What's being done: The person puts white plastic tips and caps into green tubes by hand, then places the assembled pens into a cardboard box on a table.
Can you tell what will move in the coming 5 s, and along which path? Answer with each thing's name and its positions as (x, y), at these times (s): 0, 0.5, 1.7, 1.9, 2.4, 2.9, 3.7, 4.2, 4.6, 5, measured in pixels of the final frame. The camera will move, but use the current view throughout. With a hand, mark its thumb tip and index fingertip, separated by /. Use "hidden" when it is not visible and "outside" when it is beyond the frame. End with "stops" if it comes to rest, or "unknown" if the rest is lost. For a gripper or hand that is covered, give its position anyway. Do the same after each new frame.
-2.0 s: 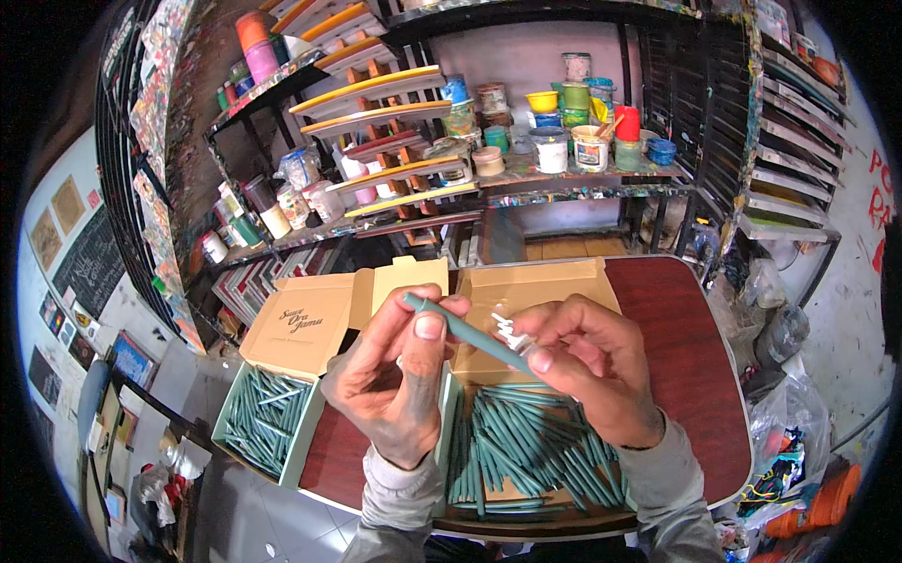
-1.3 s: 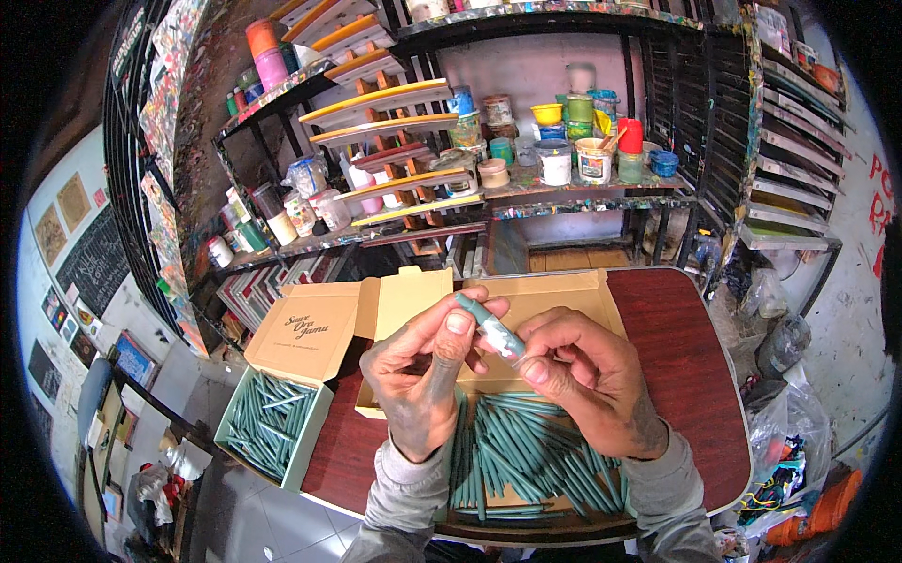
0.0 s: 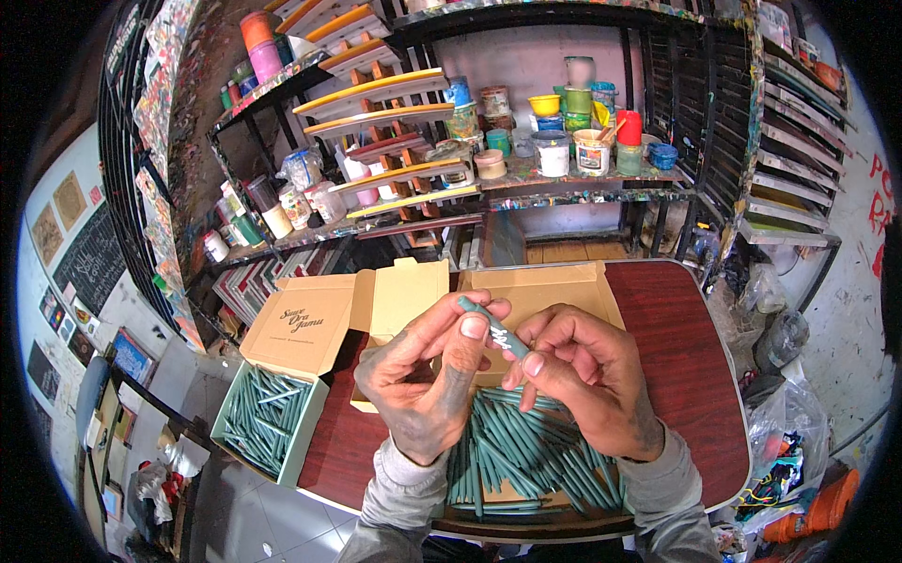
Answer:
left hand: (477, 323)/(469, 288) (480, 326)/(473, 292) (461, 307)/(474, 278) (460, 311)/(473, 282) (459, 309)/(472, 282) (458, 321)/(470, 286) (482, 331)/(472, 293) (485, 338)/(474, 299) stops
right hand: (531, 362)/(534, 364) (530, 364)/(531, 365) (538, 367)/(527, 355) (537, 369)/(527, 360) (535, 372)/(533, 365) (535, 371)/(534, 368) (538, 375)/(544, 371) stops

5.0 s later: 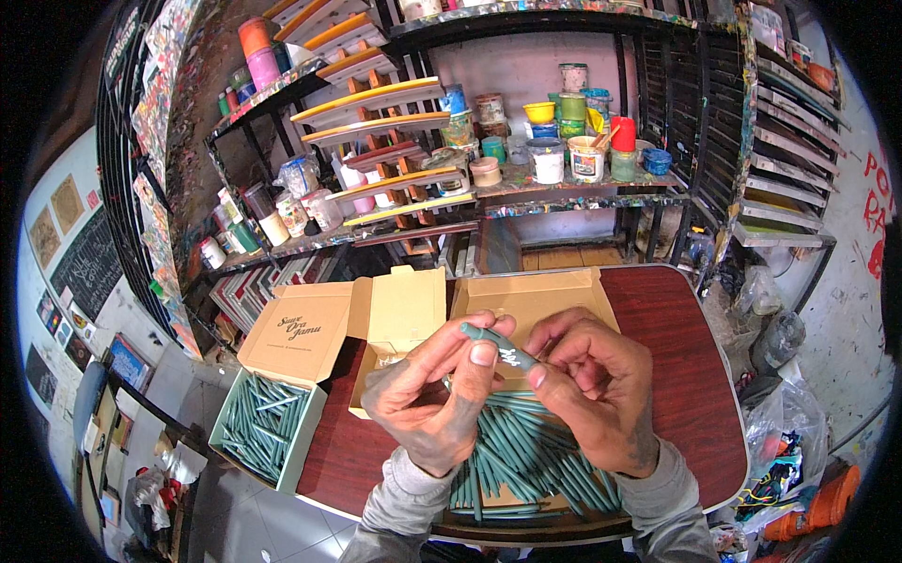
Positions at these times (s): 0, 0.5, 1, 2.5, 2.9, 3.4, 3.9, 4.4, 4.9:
green pen: (523, 362) (531, 352) (521, 352) (494, 342) (491, 348) (479, 349) (459, 350) (454, 348) (471, 328)
clear transfer sticker with white lettering: (520, 363) (525, 356) hidden (498, 348) (498, 352) (487, 357) (467, 357) (460, 360) (478, 333)
left hand: (484, 348)/(473, 312) (524, 369)/(478, 309) (496, 354)/(459, 306) (473, 332)/(443, 284) (468, 338)/(441, 287) (449, 341)/(431, 289) (419, 343)/(409, 285) (419, 332)/(411, 280) (495, 336)/(499, 311)
right hand: (537, 375)/(548, 376) (546, 376)/(559, 377) (533, 373)/(546, 372) (530, 380)/(530, 370) (531, 383)/(536, 379) (526, 390)/(539, 392) (524, 394)/(525, 393) (517, 401)/(518, 403) (533, 388)/(541, 393)

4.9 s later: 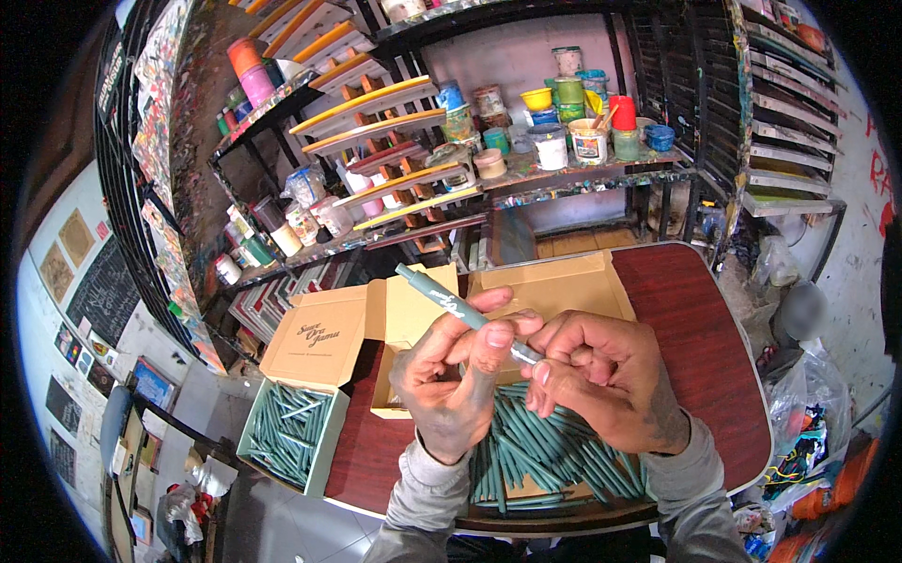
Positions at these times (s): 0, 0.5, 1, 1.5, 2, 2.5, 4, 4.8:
green pen: (475, 320) (463, 318) (473, 315) (472, 318) (465, 317) (462, 312) (470, 318) (436, 312)
clear transfer sticker with white lettering: (482, 324) (470, 324) (480, 322) (479, 322) (472, 322) (471, 319) (482, 325) (442, 319)
left hand: (499, 326)/(502, 300) (487, 328)/(502, 311) (495, 324)/(509, 311) (502, 327)/(508, 306) (492, 324)/(506, 305) (489, 324)/(501, 308) (517, 343)/(514, 306) (463, 330)/(453, 282)
right hand: (541, 374)/(549, 379) (533, 383)/(541, 383) (534, 385)/(540, 381) (533, 376)/(540, 376) (529, 394)/(545, 390) (527, 399)/(548, 396) (542, 380)/(549, 394) (528, 374)/(537, 388)

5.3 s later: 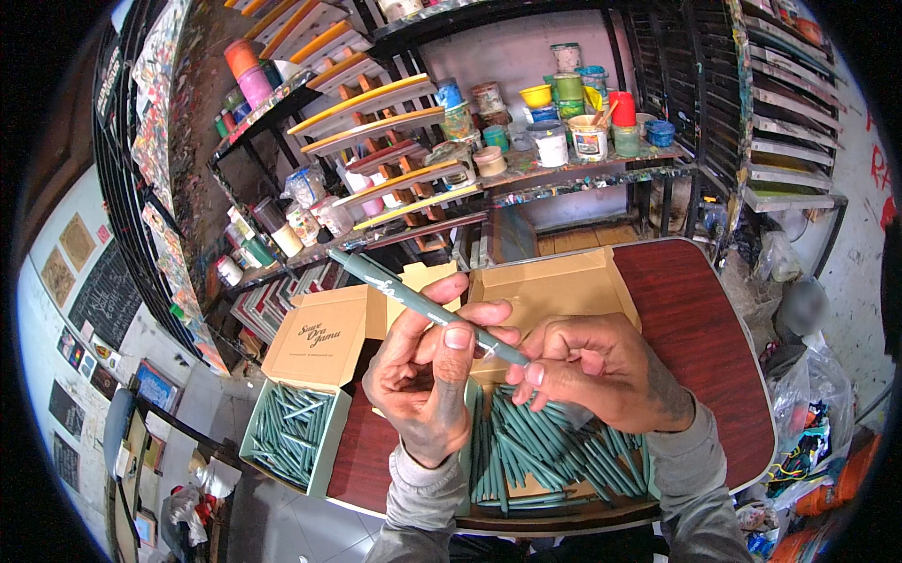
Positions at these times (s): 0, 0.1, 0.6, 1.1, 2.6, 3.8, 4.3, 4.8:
green pen: (434, 312) (430, 312) (423, 309) (453, 297) (488, 286) (447, 322) (466, 343) (535, 349)
clear transfer sticker with white lettering: (443, 320) (439, 320) (433, 318) (462, 307) (494, 299) (457, 328) (474, 347) (532, 348)
left hand: (460, 331)/(448, 279) (453, 330)/(443, 279) (444, 329)/(440, 280) (483, 322)/(484, 291) (518, 338)/(522, 294) (439, 318)/(485, 320) (387, 310)/(413, 289) (487, 324)/(500, 303)
right hand: (530, 374)/(542, 391) (530, 374)/(542, 391) (528, 377)/(538, 391) (579, 300)/(581, 305) (523, 366)/(506, 347) (512, 374)/(506, 355) (535, 376)/(520, 374) (521, 362)/(538, 326)

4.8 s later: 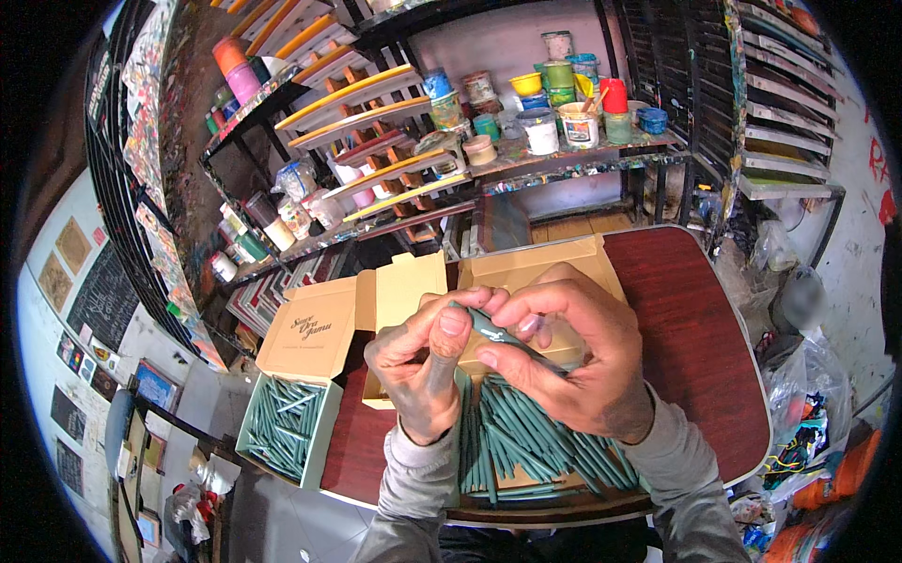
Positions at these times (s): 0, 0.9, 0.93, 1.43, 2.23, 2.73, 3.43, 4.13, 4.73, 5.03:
green pen: (507, 339) (506, 349) (507, 349) (498, 346) (508, 356) (512, 369) (513, 369) (511, 353) stops
clear transfer sticker with white lettering: (505, 338) hidden hidden hidden (507, 355) (511, 365) (513, 365) (509, 350) stops
left hand: (457, 314)/(473, 292) (469, 330)/(477, 309) (471, 329)/(478, 309) (481, 337)/(481, 311) (495, 329)/(492, 311) (494, 327)/(488, 310) (510, 332)/(503, 310) (487, 316)/(488, 304) (510, 324)/(504, 301) (497, 312)/(495, 294)
right hand: (493, 352)/(508, 316) (495, 361)/(501, 333) (495, 361)/(501, 333) (504, 364)/(514, 348) (524, 355)/(529, 337) (531, 343)/(530, 327) (524, 348)/(533, 338) (528, 340)/(522, 318) (519, 345)/(532, 333) (508, 344)/(517, 338)

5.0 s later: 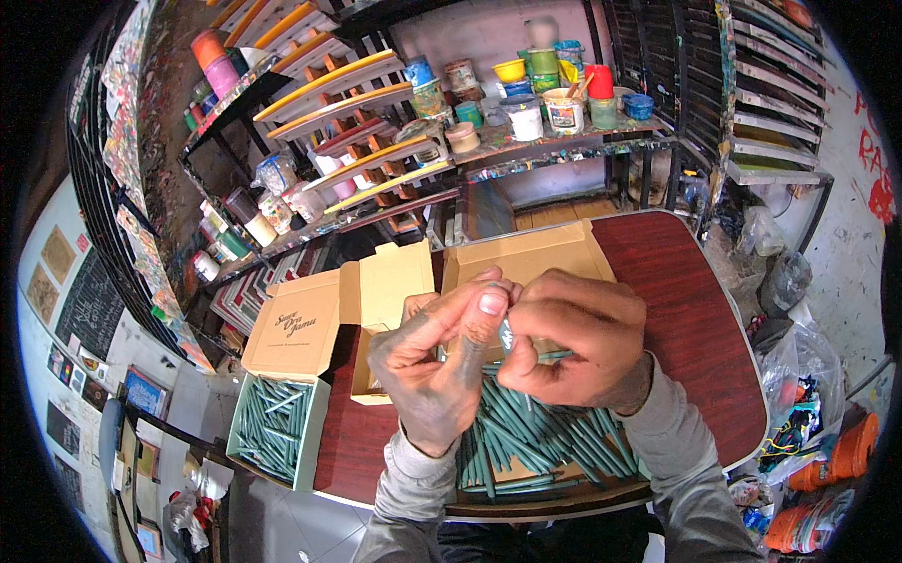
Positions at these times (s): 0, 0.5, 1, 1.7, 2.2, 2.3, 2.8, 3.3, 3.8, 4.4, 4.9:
green pen: (507, 341) (503, 342) (507, 349) (506, 360) (486, 345) (483, 346) (464, 355) (467, 344) (427, 326) (428, 322) (352, 310)
clear transfer sticker with white lettering: (507, 338) (502, 336) (506, 339) (504, 348) (487, 336) (484, 336) (467, 350) (474, 346) (457, 377) (465, 396) hidden
left hand: (495, 299)/(492, 279) (486, 293)/(482, 272) (498, 302)/(485, 281) (495, 300)/(486, 285) (471, 280)/(482, 278) (465, 278)/(478, 273) (440, 261)/(459, 259) (437, 259)/(457, 260) (375, 248)/(400, 249) (370, 240)/(394, 237) (301, 248)/(321, 244)
right hand: (507, 332)/(518, 325) (522, 325)/(516, 301) (520, 328)/(521, 305) (509, 333)/(517, 321) (500, 364)/(506, 342) (495, 371)/(501, 347) (494, 373)/(507, 330) (486, 358)/(487, 330) (485, 403)/(482, 380) (484, 432)/(484, 414) (507, 430)/(524, 417)

